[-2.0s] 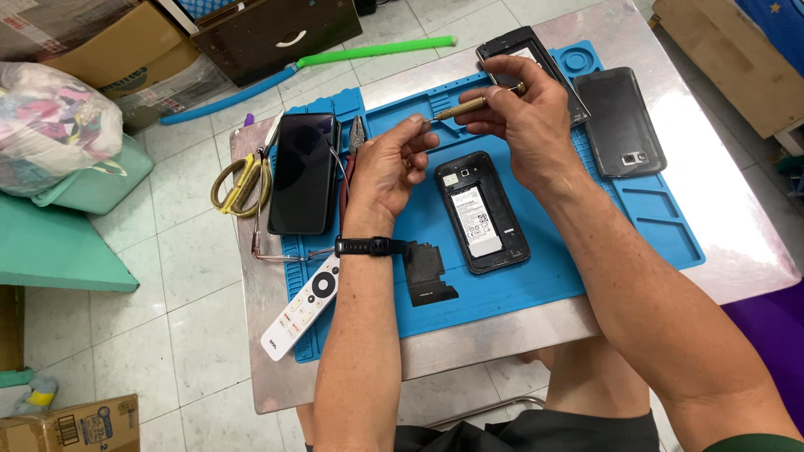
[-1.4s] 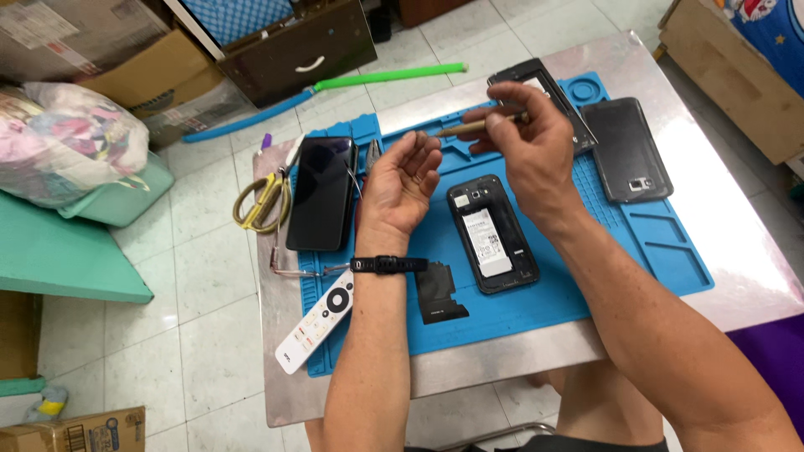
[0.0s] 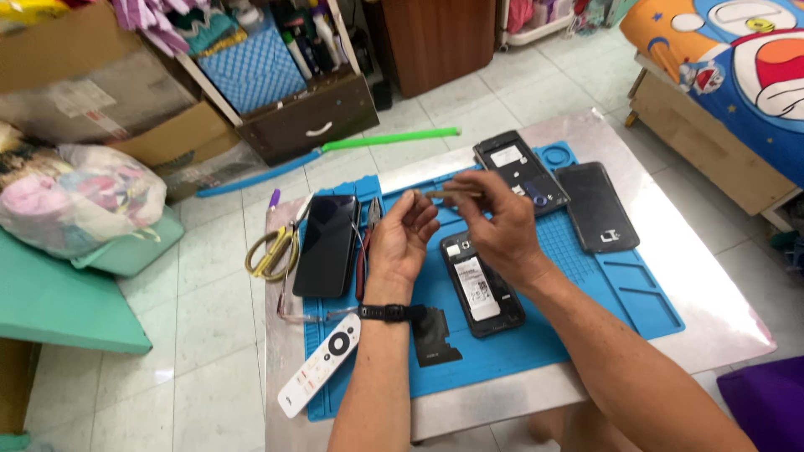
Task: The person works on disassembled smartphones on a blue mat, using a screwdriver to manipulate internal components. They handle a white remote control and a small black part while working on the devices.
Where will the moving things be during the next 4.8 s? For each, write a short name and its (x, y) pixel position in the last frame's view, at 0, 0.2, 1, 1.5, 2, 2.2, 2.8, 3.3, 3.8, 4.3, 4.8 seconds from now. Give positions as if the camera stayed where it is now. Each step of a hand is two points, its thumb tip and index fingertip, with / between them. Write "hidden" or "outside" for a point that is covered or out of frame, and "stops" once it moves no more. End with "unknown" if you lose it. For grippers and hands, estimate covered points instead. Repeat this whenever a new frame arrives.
brass precision screwdriver: (457, 195) (456, 191) (497, 184) (502, 208) (512, 231) (505, 237) (504, 239) (507, 240) (505, 234) hidden hidden
left hand: (412, 193)/(420, 194) (411, 191)/(422, 191) (375, 195)/(398, 194) (379, 196)/(398, 196) (383, 196)/(400, 196) (383, 196)/(399, 197) (383, 197)/(400, 197) (383, 197)/(400, 197) (381, 197)/(397, 198) (391, 196)/(397, 193) (394, 196)/(391, 192)
right hand: (456, 193)/(456, 178) (458, 186)/(459, 172) (495, 180)/(496, 145) (503, 199)/(490, 169) (507, 224)/(485, 203) (505, 225)/(479, 206) (506, 227)/(480, 209) (498, 236)/(492, 217) (484, 234)/(482, 206) (485, 233)/(485, 204) (488, 236)/(475, 217)

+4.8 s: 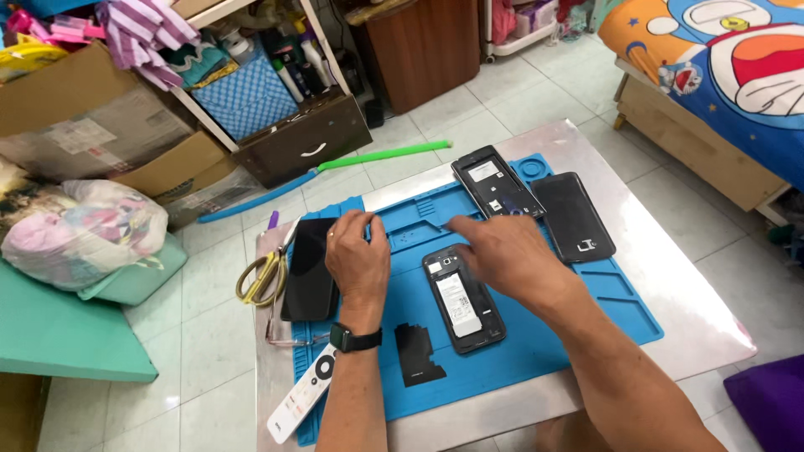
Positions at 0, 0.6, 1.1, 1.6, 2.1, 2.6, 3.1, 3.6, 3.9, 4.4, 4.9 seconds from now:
brass precision screwdriver: hidden hidden hidden (457, 209) (440, 221) (440, 221) (440, 213) stops
left hand: (373, 217)/(371, 212) (364, 216)/(362, 213) (360, 217)/(362, 212) (349, 217)/(351, 211) (340, 218)/(345, 211) (340, 218)/(346, 210) (385, 222)/(400, 229) (390, 219)/(403, 221) (391, 220)/(400, 217) (385, 218)/(394, 215) (385, 216)/(405, 215)
right hand: (465, 251)/(452, 233) (466, 245)/(459, 224) (457, 250)/(438, 240) (455, 204)/(450, 187) (440, 223)/(431, 201) (439, 221)/(431, 199) (444, 209)/(440, 184) (442, 209)/(441, 180) (443, 207)/(441, 179) (443, 206)/(442, 178) (448, 202)/(448, 174)

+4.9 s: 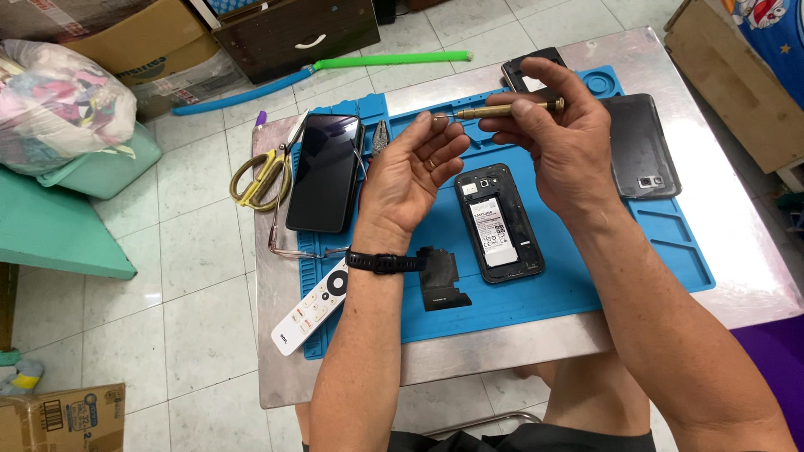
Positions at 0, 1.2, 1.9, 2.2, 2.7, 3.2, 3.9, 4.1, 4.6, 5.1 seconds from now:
brass precision screwdriver: (502, 110) (500, 113) (493, 122) (492, 121) (524, 123) (598, 243) (574, 241) (575, 240) (565, 239) (554, 227)
left hand: (425, 116)/(446, 119) (421, 116)/(430, 115) (424, 119)/(431, 119) (413, 112)/(432, 119) (402, 122)/(427, 130) (391, 117)/(413, 122) (396, 118)/(418, 123) stops
right hand: (517, 103)/(521, 66) (510, 109)/(517, 69) (496, 117)/(501, 87) (490, 123)/(505, 75) (521, 115)/(542, 73) (597, 229)/(621, 181) (576, 230)/(572, 196) (575, 228)/(569, 196) (565, 230)/(560, 198) (532, 232)/(531, 185)

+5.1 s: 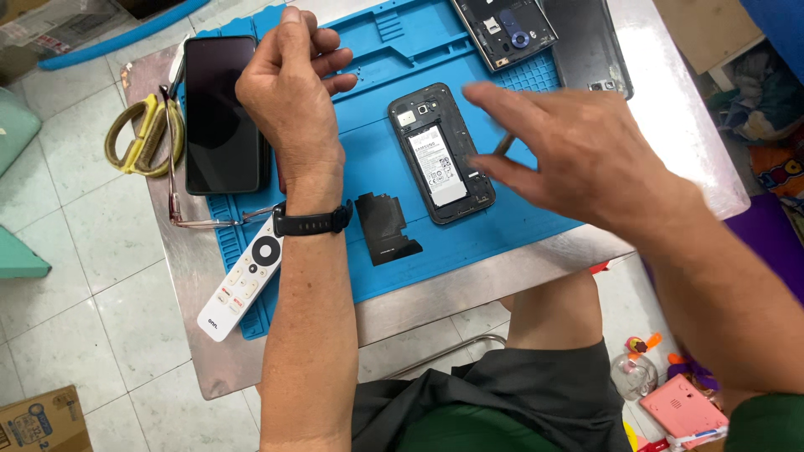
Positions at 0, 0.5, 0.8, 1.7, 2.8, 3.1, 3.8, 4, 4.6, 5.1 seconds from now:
brass precision screwdriver: (504, 147) (503, 122) (501, 135) hidden hidden (509, 120) (406, 42) (402, 47) (416, 26) (440, 7)
left hand: (293, 18)/(326, 26) outside/(310, 30) (284, 20)/(314, 29) (277, 15)/(308, 21) (277, 18)/(307, 19) (273, 29)/(302, 35) (258, 21)/(285, 21) (254, 20)/(283, 19) (300, 30)/(318, 38) (353, 33)/(375, 43)
right hand: (481, 156)/(474, 98) (478, 141)/(463, 84) (483, 148)/(459, 102) (479, 140)/(457, 100) (483, 142)/(450, 116) (492, 125)/(471, 90) (398, 34)/outside (391, 41)/(378, 3) (421, 8)/outside outside

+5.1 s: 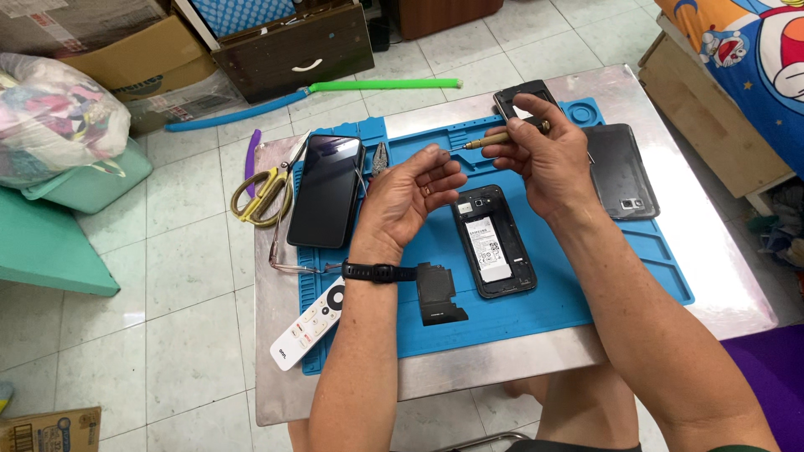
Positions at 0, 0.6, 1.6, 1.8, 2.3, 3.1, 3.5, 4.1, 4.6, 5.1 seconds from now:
brass precision screwdriver: (501, 137) (499, 137) (487, 143) (476, 143) (520, 153) (589, 275) (582, 275) (573, 275) (546, 267) (546, 262)
left hand: (436, 149)/(450, 156) (433, 148)/(441, 150) (422, 147)/(431, 148) (419, 146)/(425, 145) (466, 154)/(474, 159) (429, 149)/(444, 163) (428, 149)/(443, 157) stops
right hand: (514, 123)/(519, 98) (512, 122)/(520, 93) (491, 130)/(496, 122) (477, 148)/(489, 121) (514, 154)/(534, 125) (586, 277)/(584, 240) (580, 278)/(572, 243) (569, 276)/(562, 245) (544, 275)/(516, 235) (534, 272)/(518, 224)

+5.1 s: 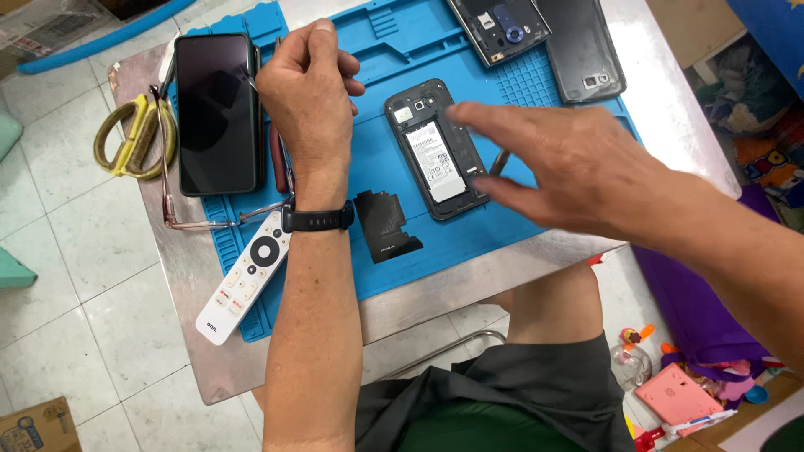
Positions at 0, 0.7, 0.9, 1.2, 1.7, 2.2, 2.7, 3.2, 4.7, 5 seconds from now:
brass precision screwdriver: (500, 162) (513, 154) (506, 158) (501, 155) (492, 151) (521, 113) (387, 40) (390, 46) (423, 5) (424, 3)
left hand: (324, 27)/(347, 33) (316, 21)/(346, 43) (305, 17)/(338, 56) (306, 21)/(345, 59) (306, 18)/(343, 43) (295, 31)/(324, 48) (276, 30)/(288, 21) (269, 23)/(288, 14) (356, 31)/(341, 15) (349, 24)/(342, 13)
right hand: (486, 177)/(462, 118) (487, 164)/(481, 115) (508, 168)/(470, 116) (484, 164)/(461, 121) (480, 165)/(440, 115) (505, 118)/(484, 78) (373, 34)/(371, 7) (374, 42)/(372, 18) outside outside

